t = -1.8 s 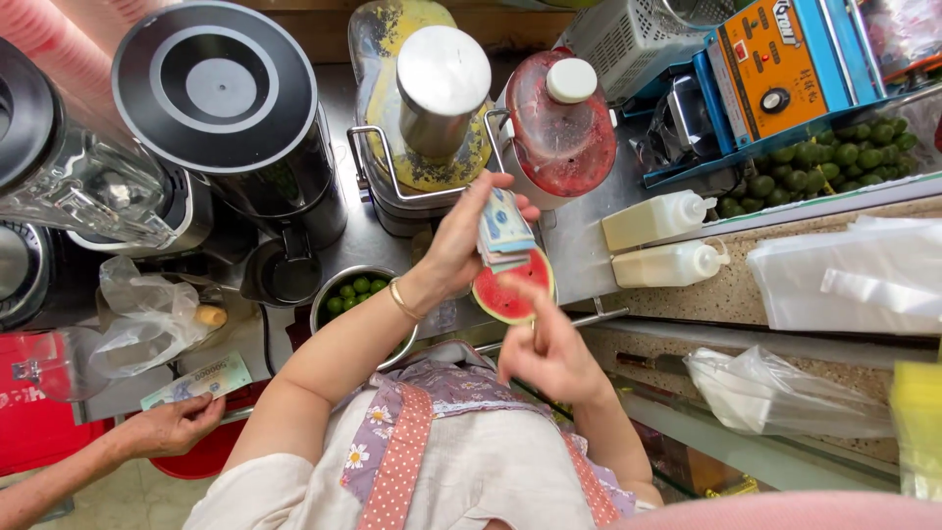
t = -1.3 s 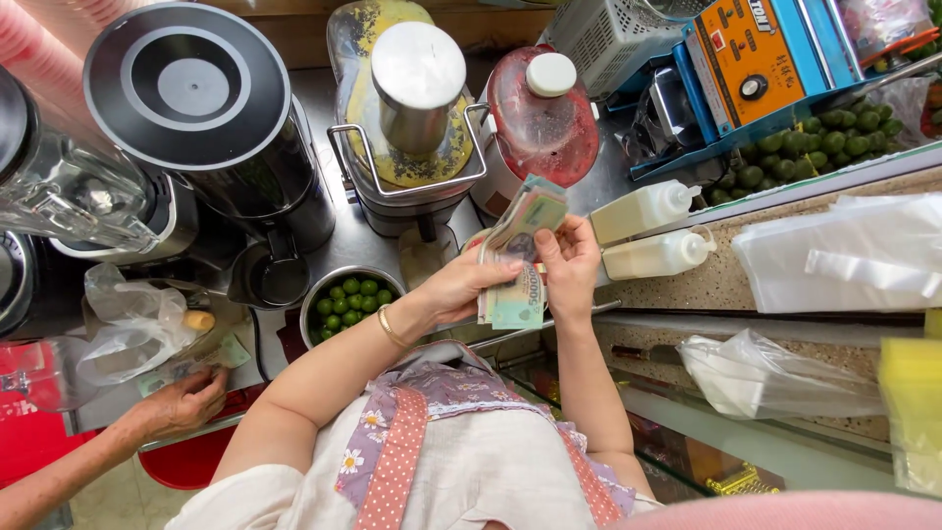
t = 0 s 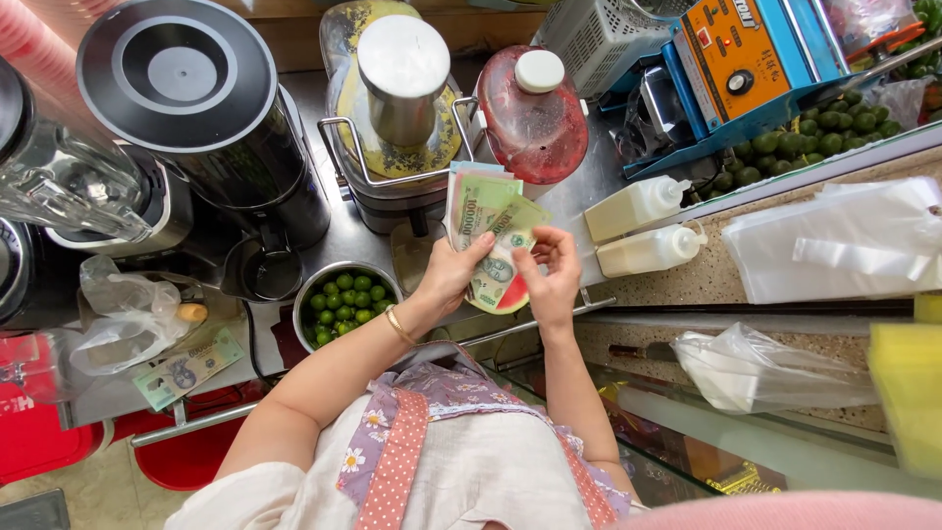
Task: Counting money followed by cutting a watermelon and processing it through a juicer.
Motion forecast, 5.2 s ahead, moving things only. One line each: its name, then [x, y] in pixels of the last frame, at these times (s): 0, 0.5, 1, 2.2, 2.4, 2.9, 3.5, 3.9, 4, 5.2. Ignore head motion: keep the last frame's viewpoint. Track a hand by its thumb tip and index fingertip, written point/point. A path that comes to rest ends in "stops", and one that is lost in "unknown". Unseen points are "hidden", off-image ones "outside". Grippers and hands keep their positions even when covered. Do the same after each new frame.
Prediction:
thick wad of banknotes: [486, 228] [484, 208] [484, 200] [491, 203] [500, 206] [514, 251] [504, 228] [508, 235] [514, 242] [523, 265]
small bunch of green, pink and blue banknotes: hidden [512, 275] [534, 256] [524, 278] [525, 279] [625, 250] [545, 253] [540, 234] [554, 218] [593, 205]
left hand: [489, 238]/[495, 230] [496, 247]/[495, 229] [498, 239]/[498, 221] [510, 244]/[510, 228] [517, 251]/[516, 232] [510, 263]/[521, 247] [509, 242]/[522, 236] [510, 247]/[520, 238] [517, 253]/[526, 247] [514, 282]/[528, 270]
right hand: [518, 251]/[536, 231] [524, 252]/[531, 232] [537, 254]/[542, 235] [531, 263]/[535, 248] [532, 264]/[529, 250] [614, 250]/[624, 227] [558, 271]/[544, 261] [527, 261]/[532, 249] [541, 244]/[544, 237] [585, 221]/[587, 218]

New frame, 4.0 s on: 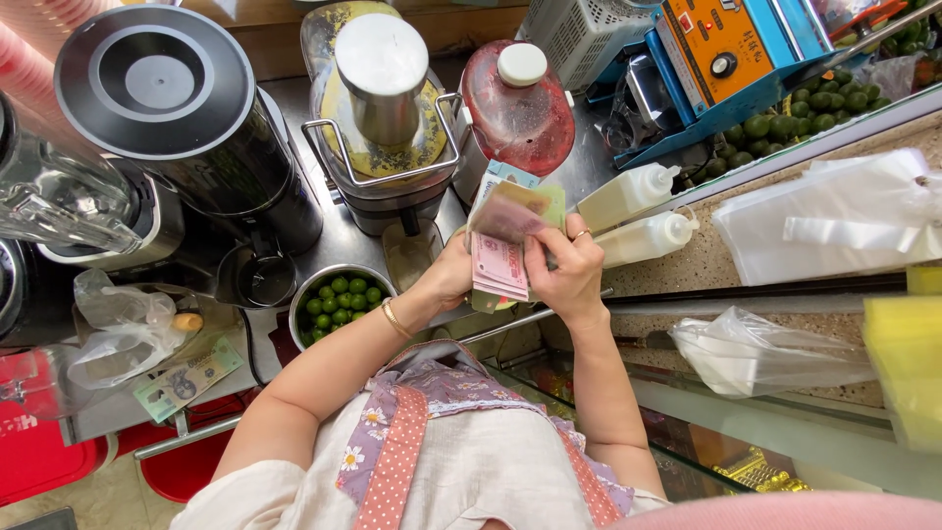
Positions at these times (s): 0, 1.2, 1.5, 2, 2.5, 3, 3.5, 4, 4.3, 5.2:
thick wad of banknotes: [503, 236] [514, 258] [511, 258] [505, 265] [476, 228] [487, 259] [459, 219] [413, 239] [357, 248] [199, 428]
small bunch of green, pink and blue banknotes: [542, 209] [580, 194] [570, 209] [571, 201] [639, 204] [546, 287] [511, 266] [485, 223] [471, 237] [422, 288]
left hand: [508, 247]/[517, 241] [506, 276]/[520, 263] [501, 282]/[517, 268] [498, 283]/[513, 271] [475, 235]/[501, 233] [484, 254]/[497, 245] [454, 229]/[469, 215] [395, 232]/[430, 227] [339, 248]/[368, 233] [204, 430]/[208, 418]
right hand: [530, 236]/[532, 228] [572, 211]/[575, 207] [568, 225]/[589, 227] [558, 233]/[556, 217] [671, 194]/[668, 187] [547, 255]/[541, 245] [502, 242]/[490, 237] [480, 224]/[469, 221] [457, 222]/[453, 207] [404, 274]/[394, 271]

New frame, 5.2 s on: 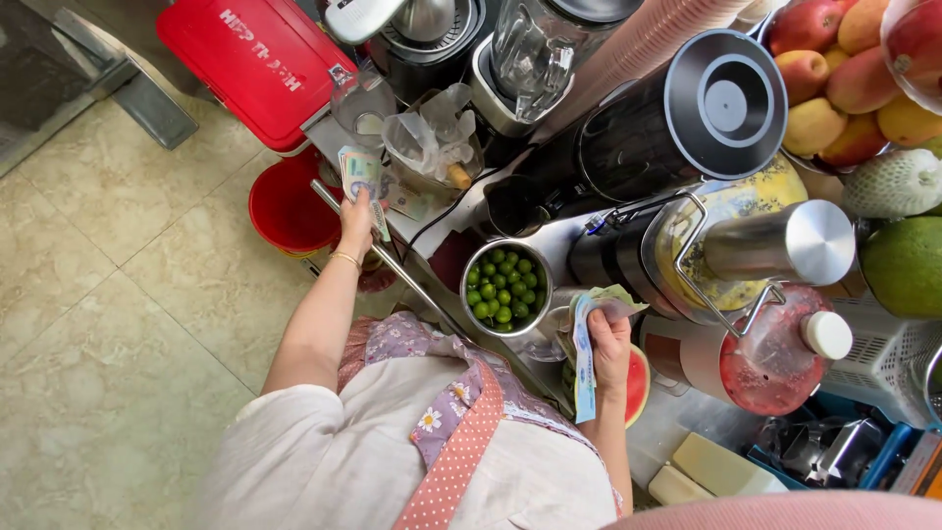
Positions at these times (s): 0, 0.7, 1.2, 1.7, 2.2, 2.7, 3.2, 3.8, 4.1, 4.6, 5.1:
thick wad of banknotes: [362, 180] [481, 251] [587, 249] [606, 276] [608, 282] [597, 278] [593, 287] [604, 284] [623, 293] [630, 294] [619, 307]
small bunch of green, pink and blue banknotes: [592, 336] [517, 320] [568, 315] [639, 338] [620, 359] [561, 352] [665, 379] [596, 383] [605, 369] [633, 397] [682, 383]
single blue-green 500,000 banknote: [395, 199] [427, 288] [530, 298] [568, 307] hidden hidden hidden hidden hidden hidden hidden
left hand: [363, 185]/[371, 182] [460, 259]/[480, 261] [572, 250]/[598, 237] [596, 279]/[617, 286] [601, 263]/[613, 268] [617, 274]/[627, 271] [603, 276]/[620, 274] [612, 263]/[629, 260] [622, 290]/[644, 253] [630, 282]/[648, 270] [616, 299]/[639, 288]
right hand: [598, 314]/[594, 302] [532, 285]/[522, 274] [603, 279]/[602, 268] [669, 317]/[672, 294] [659, 329]/[664, 328] [590, 333]/[586, 318] [698, 369]/[683, 357] [629, 355]/[631, 350] [638, 350]/[640, 345] [668, 374]/[668, 373] [693, 400]/[691, 370]

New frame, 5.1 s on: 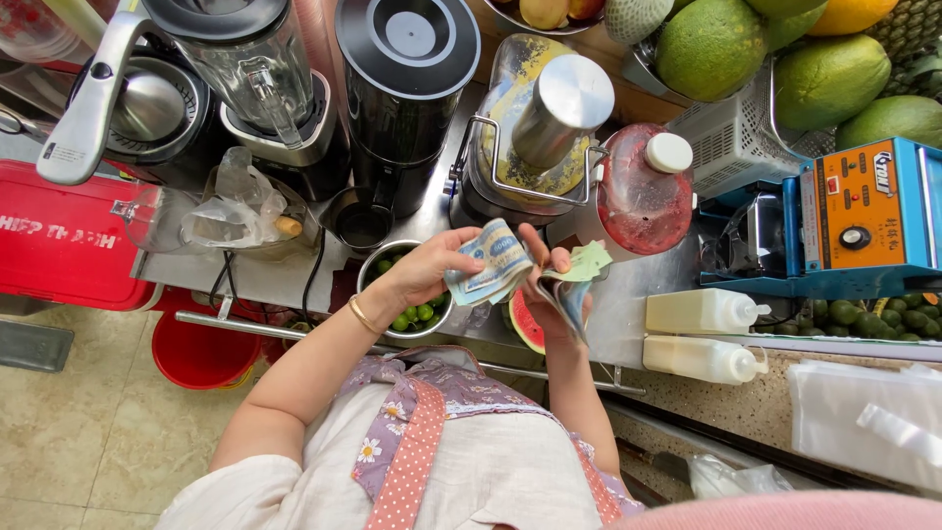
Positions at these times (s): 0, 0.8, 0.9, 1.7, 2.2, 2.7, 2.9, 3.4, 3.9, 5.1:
thick wad of banknotes: [490, 262] [526, 291] [545, 306] hidden hidden hidden hidden hidden hidden hidden
small bunch of green, pink and blue banknotes: [571, 287] [520, 379] [513, 376] [601, 409] [588, 361] [579, 285] [578, 271] [543, 234] [556, 261] [558, 252]
left hand: [480, 259]/[496, 236] [520, 294]/[540, 279] [527, 302]/[551, 286] [422, 389]/[415, 388] [425, 383]/[444, 371] [562, 305]/[576, 304] [555, 274]/[572, 277] [531, 249]/[539, 246] [535, 254]/[549, 252] [542, 263]/[545, 237]
right hand: [587, 293]/[571, 271] [529, 360]/[523, 356] [526, 365]/[518, 356] [610, 395]/[605, 380] [616, 347]/[620, 336] [575, 282]/[642, 257] [574, 272]/[658, 257] [606, 262]/[598, 253] [559, 262]/[563, 254] [563, 257]/[570, 244]

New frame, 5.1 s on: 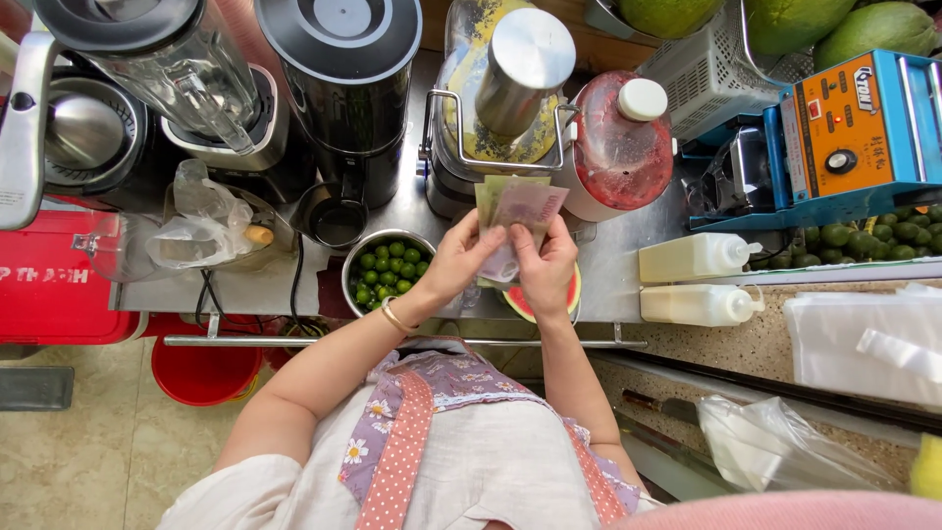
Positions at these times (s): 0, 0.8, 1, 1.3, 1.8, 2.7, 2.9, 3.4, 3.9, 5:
small bunch of green, pink and blue banknotes: [515, 221] [517, 217] [506, 211] [478, 212] [500, 217] [471, 203] [489, 216] [487, 214] [477, 212] outside
left hand: [501, 235]/[501, 207] [503, 222]/[495, 198] [521, 251]/[504, 201] [485, 217]/[500, 205] [501, 240]/[503, 223] [479, 219]/[479, 204] [485, 226]/[486, 212] [474, 221]/[476, 206] [462, 218]/[464, 203] outside
right hand: [520, 226]/[526, 210] [521, 224]/[524, 208] [517, 224]/[520, 214] [552, 240]/[540, 220] [509, 228]/[503, 228] [535, 225]/[538, 212] [509, 228]/[509, 219] [517, 224]/[519, 204] [511, 219]/[512, 201] [66, 247]/[26, 225]

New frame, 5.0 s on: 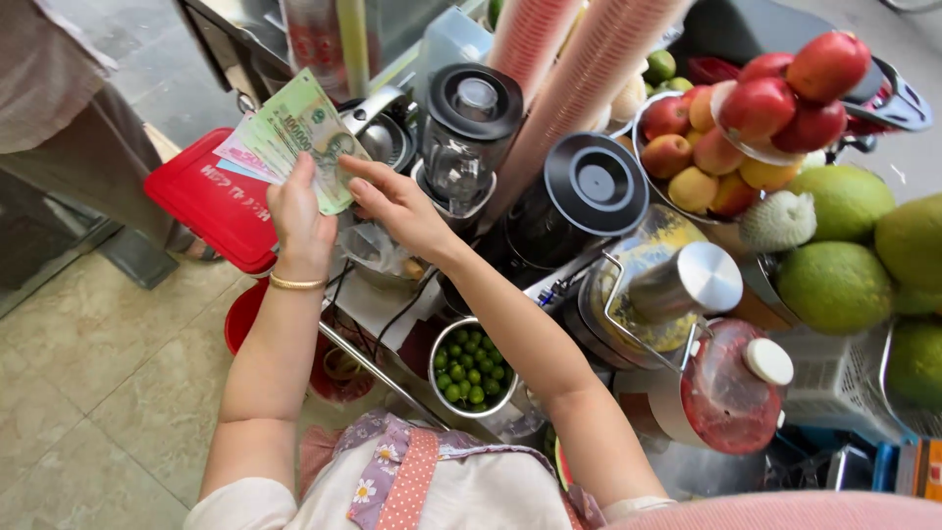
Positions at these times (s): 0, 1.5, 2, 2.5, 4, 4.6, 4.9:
clear plastic glove: [375, 243] [375, 243] [375, 243] [375, 243] [355, 198] [501, 301] [521, 322]
knife with dark wooden handle: outside outside outside outside [582, 492] [607, 495] [607, 495]
right hand: [354, 189]/[341, 161] [666, 426]/[674, 414] outside outside [601, 485]/[618, 495] [504, 357]/[556, 325] [558, 357]/[567, 347]

